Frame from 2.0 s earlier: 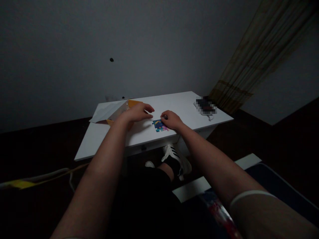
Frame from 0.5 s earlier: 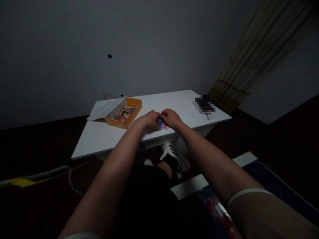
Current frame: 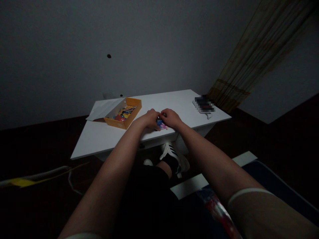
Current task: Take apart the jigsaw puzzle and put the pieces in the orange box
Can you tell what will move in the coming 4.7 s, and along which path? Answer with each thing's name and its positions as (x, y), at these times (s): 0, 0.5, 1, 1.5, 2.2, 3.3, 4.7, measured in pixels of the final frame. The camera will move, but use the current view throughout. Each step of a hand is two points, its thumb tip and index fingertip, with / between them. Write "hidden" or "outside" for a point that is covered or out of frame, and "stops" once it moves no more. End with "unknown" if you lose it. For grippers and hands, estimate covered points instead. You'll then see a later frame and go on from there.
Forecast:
dark blue puzzle section: (159, 122) (158, 123) (159, 123) (159, 122) (148, 106) hidden hidden
left hand: (159, 130)/(160, 120) (158, 130)/(161, 124) (157, 132)/(161, 125) (157, 131)/(162, 120) (145, 111)/(151, 106) (134, 107)/(136, 109) (153, 125)/(157, 119)

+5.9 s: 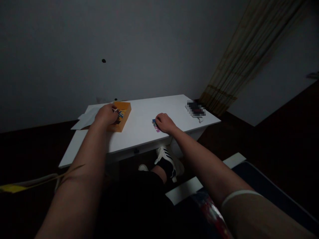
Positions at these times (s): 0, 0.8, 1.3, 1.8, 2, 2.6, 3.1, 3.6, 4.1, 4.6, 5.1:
pink puzzle piece: (158, 129) (156, 127) (154, 126) (153, 125) (153, 126) (152, 126) (152, 125) (152, 125) (151, 126) (153, 124) (134, 104)
blue puzzle piece: (155, 123) (158, 119) (156, 121) (158, 119) (157, 117) (156, 120) (156, 120) (156, 120) (155, 121) (153, 120) (136, 106)

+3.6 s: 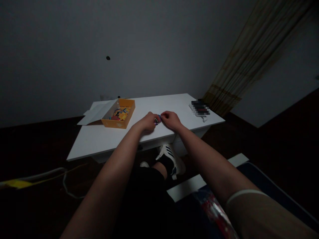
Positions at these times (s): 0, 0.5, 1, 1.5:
pink puzzle piece: (156, 123) (155, 124) (156, 122) (139, 102)
blue puzzle piece: (159, 118) (159, 118) (156, 118) (141, 103)
left hand: (152, 126)/(159, 123) (151, 125)/(155, 123) (154, 122)/(159, 117) (139, 105)/(141, 102)

